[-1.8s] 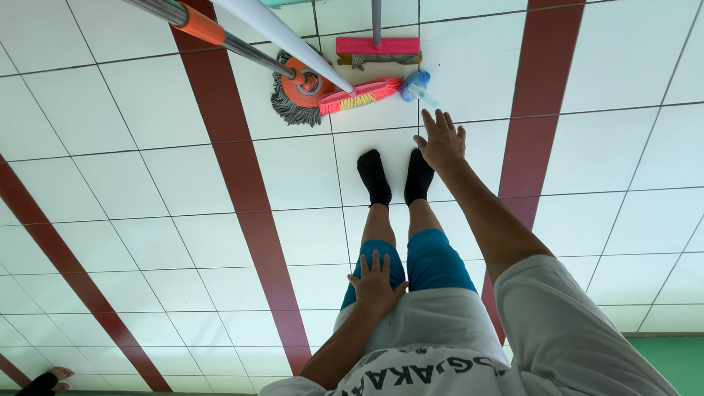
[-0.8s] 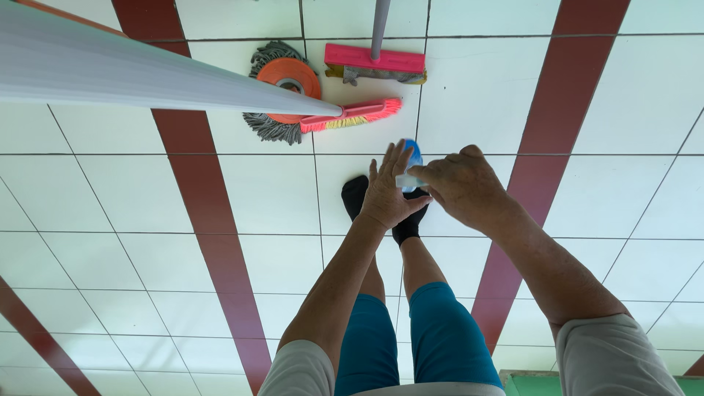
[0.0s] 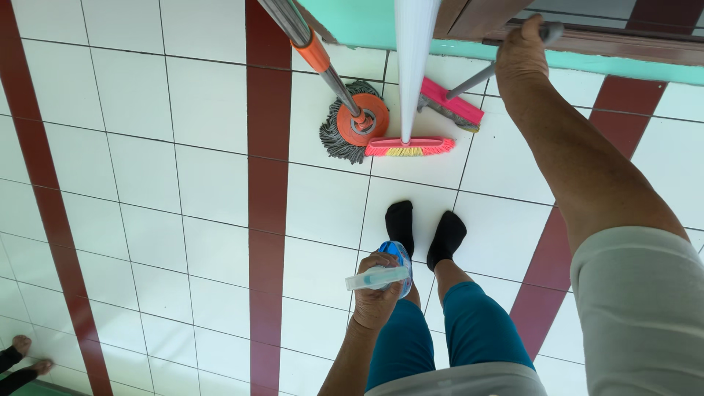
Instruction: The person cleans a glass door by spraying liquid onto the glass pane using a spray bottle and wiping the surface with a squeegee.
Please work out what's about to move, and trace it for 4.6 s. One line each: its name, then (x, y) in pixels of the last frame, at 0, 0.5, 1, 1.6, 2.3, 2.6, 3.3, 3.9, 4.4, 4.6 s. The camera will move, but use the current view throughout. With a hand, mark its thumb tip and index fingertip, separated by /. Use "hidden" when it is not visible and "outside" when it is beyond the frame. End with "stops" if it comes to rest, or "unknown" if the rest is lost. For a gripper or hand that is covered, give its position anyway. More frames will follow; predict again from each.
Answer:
blue spray bottle: (389, 267) (396, 255) outside hidden hidden hidden hidden outside hidden outside
pink squeegee with yellow sponge and grey handle: (471, 82) (523, 210) outside hidden hidden hidden hidden hidden hidden hidden
left hand: (408, 274)/(391, 261) (406, 259)/(400, 236) outside unknown
right hand: (525, 76)/(521, 58) (566, 311)/(577, 321) (616, 383)/(618, 375) outside unknown

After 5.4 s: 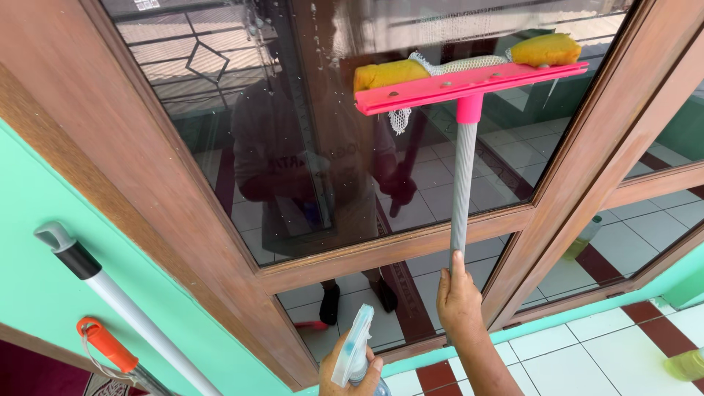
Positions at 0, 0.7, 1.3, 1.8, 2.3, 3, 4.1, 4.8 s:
blue spray bottle: (357, 361) (379, 351) (378, 343) (374, 351) (354, 359) (291, 292) (210, 135) (210, 137)
pink squeegee with yellow sponge and grey handle: (464, 160) (512, 119) (537, 17) (498, 28) (444, 103) (393, 63) outside (322, 9)
left hand: (377, 361)/(363, 323) (399, 351)/(383, 316) (398, 345)/(383, 310) (392, 353)/(380, 317) (373, 362)/(360, 324) (303, 268)/(257, 223) (206, 70)/outside (209, 74)/outside
right hand: (443, 268)/(459, 244) (474, 234)/(494, 209) (488, 133)/(520, 96) (457, 157)/(483, 118) (412, 240)/(431, 212) (372, 222)/(390, 190) (312, 119)/(325, 61) (321, 134)/(336, 81)

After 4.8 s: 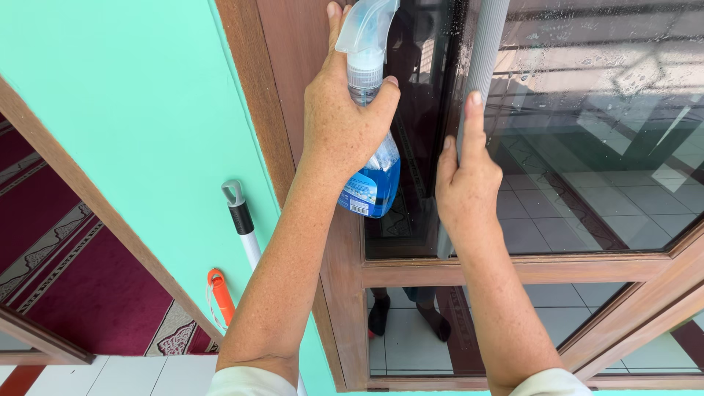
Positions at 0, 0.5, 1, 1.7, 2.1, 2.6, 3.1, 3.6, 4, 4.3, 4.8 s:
blue spray bottle: (372, 134) (367, 138) (359, 152) (439, 192) (452, 195) (457, 193) (457, 196) (475, 240) (454, 301) (424, 335) (430, 360)
pink squeegee with yellow sponge and grey handle: (487, 38) (518, 31) (518, 161) (585, 172) (698, 77) (658, 137) outside outside (676, 46) (562, 170) (543, 177)
left hand: (387, 82)/(345, 5) (384, 85)/(348, 5) (375, 96)/(345, 19) (462, 149)/(441, 105) (471, 155)/(443, 91) (473, 158)/(445, 92) (472, 164)/(453, 103) (490, 215)/(474, 154) (468, 289)/(461, 233) (440, 325)/(425, 260) (445, 361)/(441, 303)
right hand: (451, 146)/(482, 102) (465, 144)/(510, 96) (472, 274)/(496, 251) (538, 283)/(564, 262) (639, 151)/(699, 117) (583, 252)/(618, 229) outside (603, 196)/(655, 163) (592, 175)/(646, 137) (510, 281)/(540, 258) (497, 286)/(521, 264)

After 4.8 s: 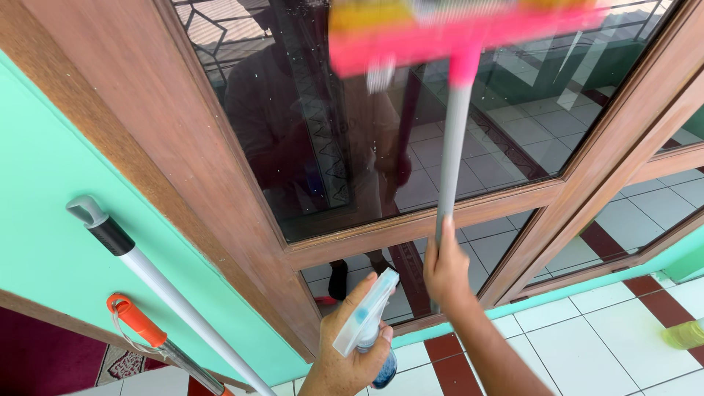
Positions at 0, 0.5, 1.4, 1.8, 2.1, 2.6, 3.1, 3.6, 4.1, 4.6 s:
blue spray bottle: (370, 333) (378, 338) (365, 362) (344, 372) (337, 376) (332, 373) (342, 371) (320, 372) (325, 373) (368, 334)
pink squeegee with yellow sponge and grey handle: (455, 123) (481, 78) (414, 107) (387, 183) (365, 111) (375, 228) (384, 177) (379, 252) (398, 174) (434, 194)
left hand: (385, 329)/(372, 274) (395, 335)/(386, 285) (381, 357)/(375, 310) (360, 367)/(356, 319) (352, 370)/(349, 325) (348, 372)/(345, 327) (358, 370)/(358, 325) (336, 370)/(336, 328) (342, 369)/(344, 327) (382, 329)/(377, 291)
right hand: (431, 240)/(449, 214) (443, 199)/(469, 170) (396, 195)/(420, 162) (370, 285)/(387, 259) (352, 183)/(375, 147) (376, 327)/(388, 297) (378, 282)/(392, 260) (386, 346)/(396, 320) (390, 277)/(409, 249) (422, 297)/(439, 270)

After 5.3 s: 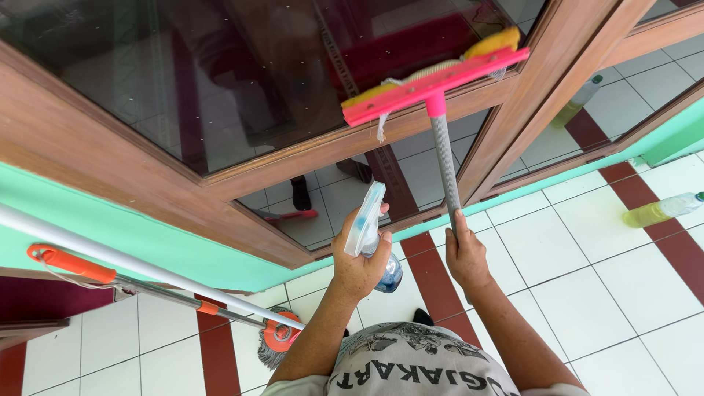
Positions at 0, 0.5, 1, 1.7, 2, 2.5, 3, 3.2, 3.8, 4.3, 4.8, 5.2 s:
blue spray bottle: (374, 245) (400, 245) (407, 245) (395, 256) (384, 261) (361, 280) (350, 286) (345, 290) (328, 309) (320, 324) (284, 341) (278, 341)
pink squeegee with yellow sponge and grey handle: (443, 143) (466, 51) (450, 79) (433, 141) (446, 29) (406, 155) (390, 49) (375, 144) (345, 55) (310, 159) (226, 69) (321, 149)
left hand: (387, 235)/(376, 204) (413, 237)/(404, 205) (419, 238)/(413, 208) (409, 250)/(402, 216) (399, 255)/(392, 223) (374, 272)/(368, 239) (365, 280)/(359, 246) (360, 285)/(353, 252) (341, 301)/(329, 267) (332, 317)/(323, 285) (300, 333)/(292, 299) (294, 330)/(289, 296)
right hand: (447, 232)/(459, 207) (457, 170)/(477, 143) (449, 184)/(466, 158) (441, 234)/(449, 209) (425, 127)/(452, 86) (409, 242)/(419, 216) (381, 160)/(401, 127) (383, 237)/(392, 211) (344, 161)/(362, 124) (334, 257)/(336, 230) (254, 148)/(246, 110) (328, 256)/(339, 225)

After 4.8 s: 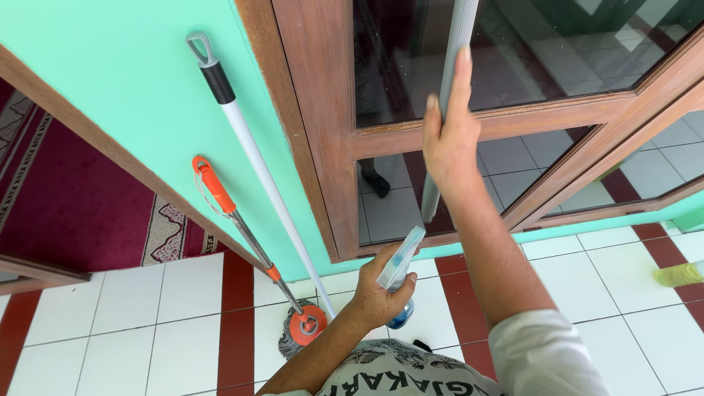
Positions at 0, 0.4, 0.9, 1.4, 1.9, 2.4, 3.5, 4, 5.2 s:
blue spray bottle: (398, 282) (394, 279) (397, 282) (431, 253) (457, 244) (460, 246) (431, 238) (415, 237) (391, 243)
pink squeegee with yellow sponge and grey handle: (462, 22) (442, 127) outside outside outside outside outside outside outside
left hand: (414, 278)/(413, 245) (410, 273)/(414, 239) (412, 278)/(413, 245) (442, 259)/(441, 227) (467, 251)/(463, 221) (471, 252)/(466, 225) (446, 245)/(440, 220) (430, 244)/(425, 219) (402, 250)/(398, 222)
right hand: (437, 98)/(472, 56) (422, 226)/(442, 198) outside (549, 48)/outside (556, 120)/(600, 84) outside (572, 67)/(635, 20) outside outside

